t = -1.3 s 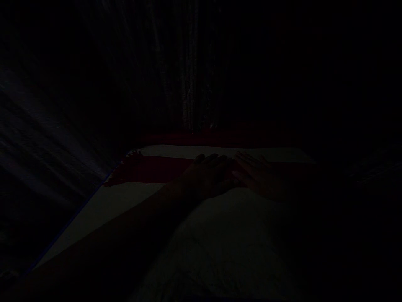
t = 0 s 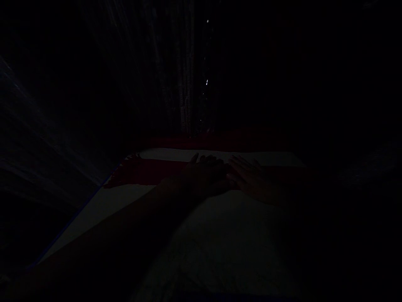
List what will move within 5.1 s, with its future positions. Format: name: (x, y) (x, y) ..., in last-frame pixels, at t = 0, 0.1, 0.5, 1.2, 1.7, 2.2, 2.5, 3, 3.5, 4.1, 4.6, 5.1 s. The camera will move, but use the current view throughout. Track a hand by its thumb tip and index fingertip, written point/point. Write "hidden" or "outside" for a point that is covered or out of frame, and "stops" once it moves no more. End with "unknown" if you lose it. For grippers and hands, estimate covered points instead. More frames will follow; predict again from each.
left hand: (235, 183)/(230, 167) (235, 176)/(232, 167) (240, 177)/(237, 167) (245, 186)/(240, 164) (246, 185)/(239, 162) (248, 190)/(237, 161) stops
right hand: (231, 176)/(227, 163) (234, 174)/(227, 164) (239, 169)/(233, 161) (241, 172)/(236, 159) (242, 177)/(236, 163) (240, 178)/(235, 165) (242, 176)/(237, 163) stops

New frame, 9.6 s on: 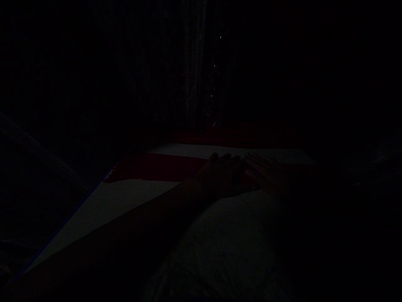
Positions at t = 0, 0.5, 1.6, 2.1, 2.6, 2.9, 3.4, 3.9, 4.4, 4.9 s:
left hand: (257, 186)/(247, 161) (257, 188)/(246, 160) (257, 187)/(246, 160) (256, 186)/(246, 161) (256, 185)/(246, 160) (256, 183)/(245, 160) (257, 186)/(245, 160) (257, 186)/(246, 161) (258, 186)/(248, 160) (235, 183)/(235, 162)
right hand: (249, 171)/(244, 159) (252, 173)/(246, 161) (252, 170)/(247, 159) (254, 169)/(249, 159) (253, 169)/(248, 158) (251, 170)/(246, 159) (252, 170)/(248, 159) (255, 169)/(250, 158) (252, 171)/(246, 159) (234, 171)/(232, 159)

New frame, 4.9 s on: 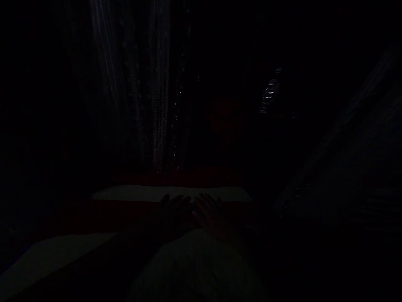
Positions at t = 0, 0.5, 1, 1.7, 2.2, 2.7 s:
left hand: (192, 226)/(194, 205) (171, 225)/(176, 205) (210, 225)/(205, 202) stops
right hand: (193, 214)/(193, 201) (227, 213)/(221, 201) (201, 212)/(196, 200) (205, 216)/(200, 203) (208, 216)/(203, 202) (217, 210)/(212, 199)

